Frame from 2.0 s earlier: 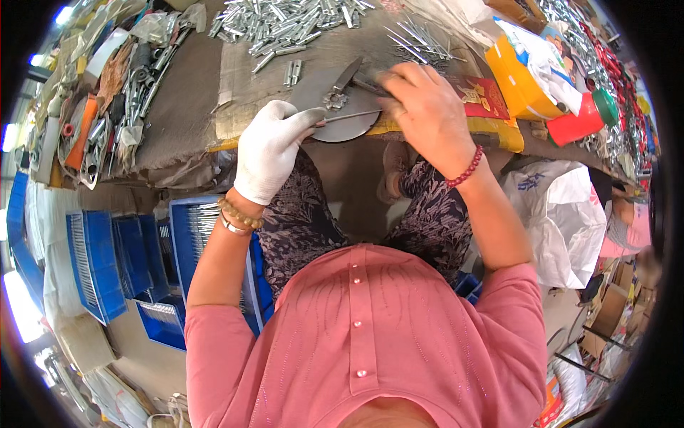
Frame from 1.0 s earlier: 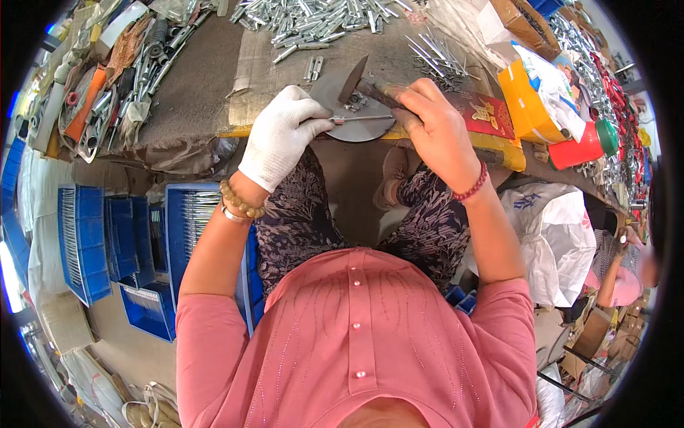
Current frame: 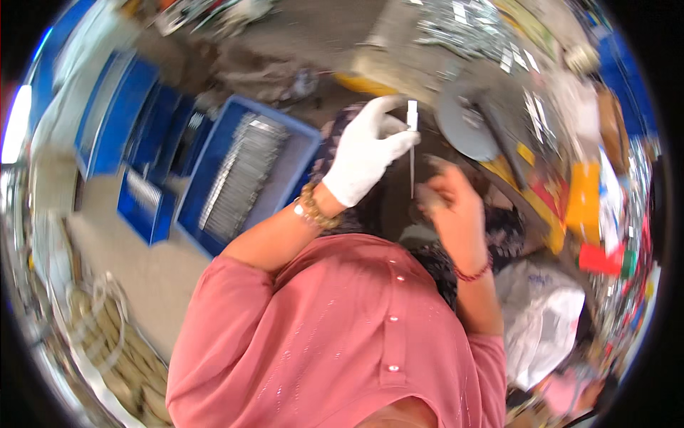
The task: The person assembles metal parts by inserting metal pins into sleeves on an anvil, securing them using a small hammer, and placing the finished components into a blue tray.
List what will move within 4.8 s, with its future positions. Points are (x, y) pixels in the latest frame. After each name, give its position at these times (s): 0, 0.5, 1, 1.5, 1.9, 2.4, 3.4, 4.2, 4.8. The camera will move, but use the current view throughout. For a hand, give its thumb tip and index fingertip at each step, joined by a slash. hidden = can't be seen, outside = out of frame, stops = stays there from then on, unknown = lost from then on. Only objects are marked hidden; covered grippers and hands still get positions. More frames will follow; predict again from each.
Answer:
metal rod with sleeve attached: (413, 144) (253, 161) hidden hidden hidden hidden hidden hidden hidden
short metal sleeve: (445, 68) (445, 68) (445, 68) (445, 68) (429, 63) (451, 118) (448, 124) stops
thin metal rod: hidden hidden hidden hidden hidden (530, 102) (462, 135) (453, 131) (464, 139)
left hand: (414, 137)/(400, 100) (249, 151)/(238, 148) (232, 130)/(221, 131) (430, 69)/(434, 44) (424, 79)/(420, 55) (433, 114)/(436, 108) (435, 122)/(436, 115) (429, 126)/(432, 119) (429, 123)/(432, 117)
right hand: (422, 190)/(426, 176) (496, 157)/(497, 143) (488, 160)/(487, 148) (476, 166)/(476, 145) (535, 149)/(543, 137) (535, 118)/(544, 104) (479, 152)/(479, 155) (467, 151)/(463, 142) (531, 155)/(537, 157)

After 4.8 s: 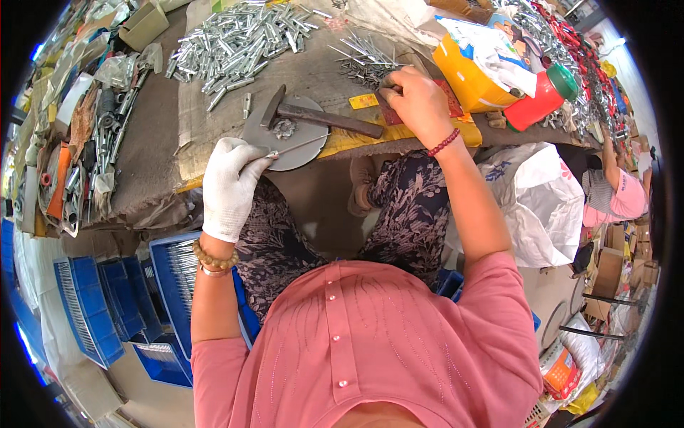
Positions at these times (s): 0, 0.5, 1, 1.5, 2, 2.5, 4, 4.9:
small hammer: (318, 117) (318, 117) (318, 117) (318, 117) (318, 117) (318, 117) (317, 140) (326, 122)
right hand: (384, 91)/(391, 86) (387, 81)/(395, 80) (385, 87)/(394, 83) (383, 79)/(391, 75) (291, 144)/(289, 133) (288, 147)/(288, 136) (355, 165)/(324, 142) (353, 148)/(333, 123)

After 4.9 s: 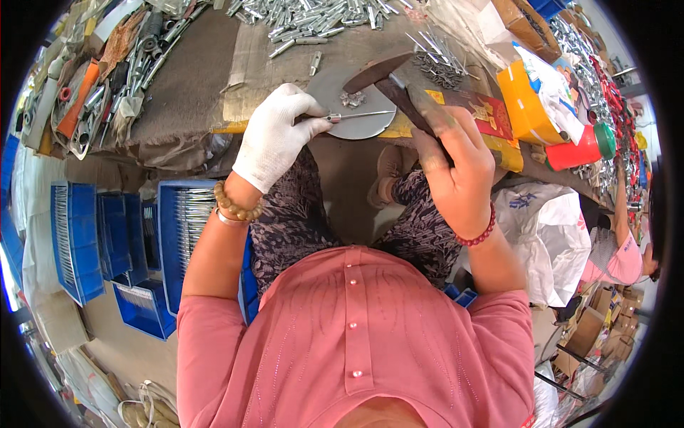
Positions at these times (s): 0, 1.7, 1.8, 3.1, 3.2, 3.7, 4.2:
small hammer: (406, 104) (383, 85) stops
short metal sleeve: (332, 118) (319, 129) (313, 131) hidden hidden hidden hidden
thin metal rod: (367, 113) (334, 165) (330, 168) hidden hidden hidden hidden
short metal sleeve: (315, 63) (315, 63) (315, 63) (315, 63) (315, 63) (311, 59) (326, 112)
left hand: (324, 126)/(320, 117) (322, 149)/(302, 118) (320, 150)/(296, 119) (157, 196)/(154, 196) (161, 160)/(158, 157) (308, 61)/(301, 44) (317, 115)/(316, 100)
right hand: (424, 138)/(417, 107) (345, 191)/(349, 179) (341, 193)/(344, 179) (395, 130)/(384, 113) (394, 131)/(383, 114) (413, 128)/(408, 114) (438, 54)/(425, 39)

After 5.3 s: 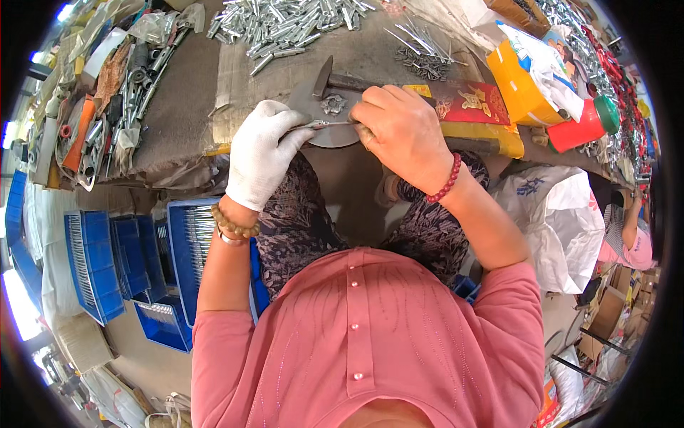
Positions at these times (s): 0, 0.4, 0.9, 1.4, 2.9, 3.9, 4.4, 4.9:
small hammer: (358, 85) (358, 85) (358, 85) (358, 85) (358, 85) (358, 85) (363, 83) (360, 114)
thin metal rod: (340, 124) (338, 123) (349, 123) (348, 123) hidden hidden (353, 119) (340, 120)
right hand: (365, 126)/(365, 121) (361, 121)/(361, 120) (433, 88)/(435, 78) (425, 75)/(421, 66) (342, 116)/(336, 108) (335, 122)/(331, 117) (378, 92)/(367, 75) (389, 138)/(363, 110)

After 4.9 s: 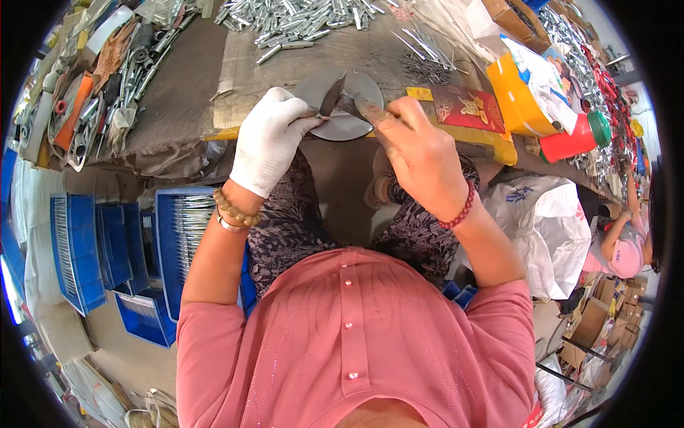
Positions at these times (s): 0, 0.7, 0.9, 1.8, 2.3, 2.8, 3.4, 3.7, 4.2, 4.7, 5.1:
small hammer: (363, 110) (361, 90) stops
short metal sleeve: (320, 117) (319, 121) (320, 123) (222, 167) hidden hidden hidden hidden hidden hidden hidden
thin metal rod: (342, 116) (348, 119) (347, 134) (250, 195) (197, 236) hidden hidden hidden hidden hidden hidden
short metal sleeve: (269, 53) (269, 53) (269, 53) (269, 53) (269, 53) (269, 53) (266, 53) (280, 68) (313, 117) stops
thin metal rod: hidden hidden hidden hidden hidden hidden hidden hidden (374, 64) (337, 120) (336, 121)
left hand: (313, 122)/(307, 117) (311, 125)/(310, 118) (310, 126)/(312, 114) (231, 180)/(209, 163) (191, 234)/(182, 237) (160, 212)/(155, 216) (266, 57)/(254, 56) (276, 75)/(266, 74) (310, 124)/(306, 114) (309, 124)/(305, 119) (307, 126)/(306, 121)
right hand: (391, 135)/(369, 106) (378, 113)/(367, 93) (368, 149)/(371, 136) (362, 145)/(357, 115) (380, 114)/(373, 95) (373, 123)/(370, 120) (402, 111)/(400, 94) (413, 44)/(413, 33) (375, 72)/(377, 62) (361, 122)/(359, 122) (357, 118)/(357, 119)

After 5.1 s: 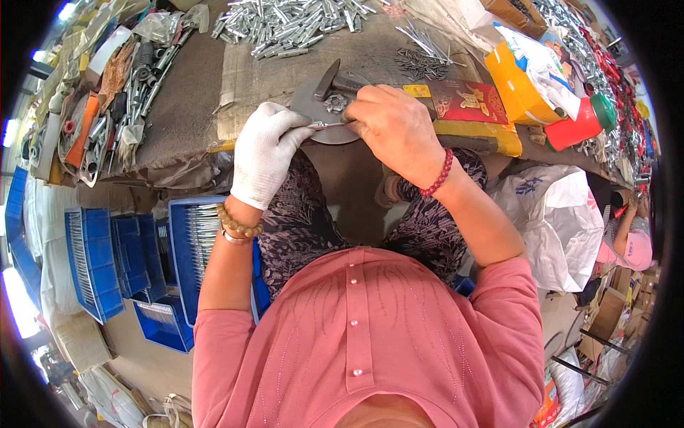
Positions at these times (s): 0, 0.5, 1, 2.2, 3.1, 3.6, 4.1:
small hammer: (355, 86) (355, 86) (355, 86) (355, 86) (365, 107) (367, 103) (360, 90)
thin metal rod: (337, 124) (339, 124) (350, 121) hidden (352, 120) (344, 114) (341, 142)
right hand: (357, 121)/(357, 121) (368, 111)/(368, 104) (414, 75)/(419, 69) (327, 113)/(323, 90) (396, 129)/(378, 103) (386, 124)/(371, 97) (363, 156)/(372, 147)

